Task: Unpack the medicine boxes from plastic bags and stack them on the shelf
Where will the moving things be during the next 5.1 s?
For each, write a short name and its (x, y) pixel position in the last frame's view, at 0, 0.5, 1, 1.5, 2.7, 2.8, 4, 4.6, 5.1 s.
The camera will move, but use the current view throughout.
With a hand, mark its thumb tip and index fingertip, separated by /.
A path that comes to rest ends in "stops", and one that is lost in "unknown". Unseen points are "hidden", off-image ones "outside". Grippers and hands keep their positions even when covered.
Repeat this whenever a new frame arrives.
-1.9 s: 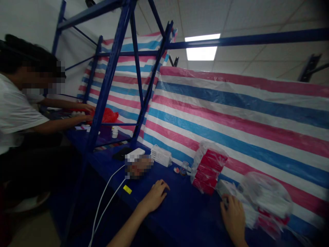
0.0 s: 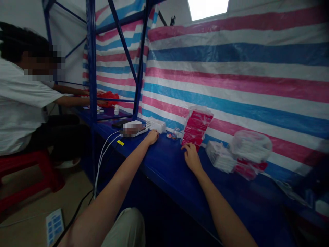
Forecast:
stack of white medicine boxes: (222, 157) (222, 157) (222, 157) (222, 157) (218, 155) (215, 154) (191, 156) stops
clear plastic bag: (221, 155) (221, 155) (221, 155) (221, 155) (219, 154) (216, 153) (192, 155) (192, 154) (191, 149)
left hand: (157, 135)/(158, 138) (159, 136)/(161, 139) (160, 136)/(161, 140) (156, 138)/(159, 140) (161, 137)/(162, 141) (161, 137)/(162, 141) (171, 137)/(172, 135) (189, 140)/(186, 140) (178, 129)/(178, 128)
right hand: (188, 152)/(181, 149) (194, 149)/(189, 146) (205, 152)/(200, 150) (205, 154)/(199, 150) (212, 142)/(220, 136) (209, 142)/(219, 136) (186, 155)/(192, 137) (203, 145)/(201, 145) (206, 144)/(207, 143)

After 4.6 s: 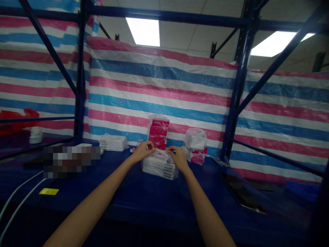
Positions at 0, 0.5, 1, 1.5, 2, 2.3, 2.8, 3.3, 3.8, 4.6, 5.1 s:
clear plastic bag: (160, 163) (159, 158) (158, 158) (158, 161) (162, 162) (162, 162) (160, 166) (161, 168) (161, 168) (160, 169) (158, 169)
left hand: (155, 149)/(152, 150) (143, 141)/(142, 140) (156, 155)/(158, 150) (156, 166)/(158, 162) (154, 172)/(161, 167) (152, 167)/(158, 162) (143, 158)/(143, 157) (145, 155)/(143, 159) (144, 157)/(145, 159) (147, 157)/(150, 157) (144, 149)/(144, 143)
right hand: (168, 149)/(166, 151) (170, 149)/(170, 147) (162, 155)/(159, 149) (158, 162)/(158, 163) (164, 170)/(164, 168) (166, 169)/(167, 169) (176, 169)/(177, 170) (179, 163)/(177, 161) (175, 160)/(172, 164) (172, 162)/(167, 158) (173, 169)/(174, 152)

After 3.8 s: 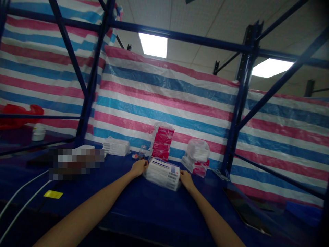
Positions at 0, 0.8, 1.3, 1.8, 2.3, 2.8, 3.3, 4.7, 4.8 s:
stack of white medicine boxes: (163, 174) (163, 174) (163, 174) (163, 175) (163, 174) (163, 174) (162, 173) (213, 186) (222, 195)
clear plastic bag: (162, 177) (161, 178) (161, 178) (162, 181) (160, 179) (161, 180) (159, 177) (163, 171) (173, 170)
left hand: (147, 164)/(148, 166) (150, 165)/(153, 165) (149, 156)/(149, 150) (149, 183)/(156, 165) (149, 162)/(143, 171) (144, 178)/(145, 175) (150, 157)/(151, 158) (176, 174)/(180, 173) (177, 173)/(184, 168)
right hand: (177, 170)/(174, 174) (175, 172)/(170, 167) (177, 179)/(177, 161) (176, 190)/(171, 166) (175, 192)/(170, 167) (183, 177)/(180, 161) (158, 182)/(156, 161) (197, 183)/(198, 170) (195, 192)/(199, 174)

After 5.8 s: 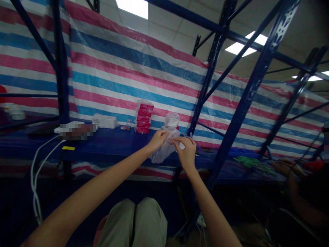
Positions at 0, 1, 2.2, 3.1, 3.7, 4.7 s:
clear plastic bag: (165, 145) (153, 139) (149, 143) (147, 143) (143, 146) (138, 146)
right hand: (173, 142)/(173, 141) (171, 136)/(174, 135) (160, 144)/(161, 148) (164, 148)/(164, 151) (164, 155)/(165, 160) (155, 137)/(153, 137)

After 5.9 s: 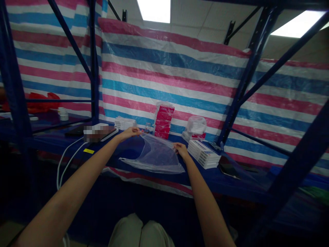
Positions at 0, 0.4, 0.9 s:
left hand: (142, 134)/(140, 134) (140, 133)/(138, 133) (135, 134)/(135, 131)

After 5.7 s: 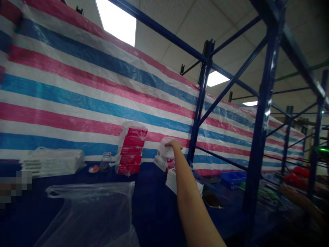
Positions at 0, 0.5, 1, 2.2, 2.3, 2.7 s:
plastic bag of assorted white medicine boxes: (168, 148) (170, 148) (170, 199) (177, 203) (176, 201) (169, 192)
right hand: (164, 145)/(174, 138) (168, 147)/(177, 137) (175, 207)/(182, 175) (199, 177)/(193, 175) (202, 177)/(195, 174) (192, 165)/(187, 159)

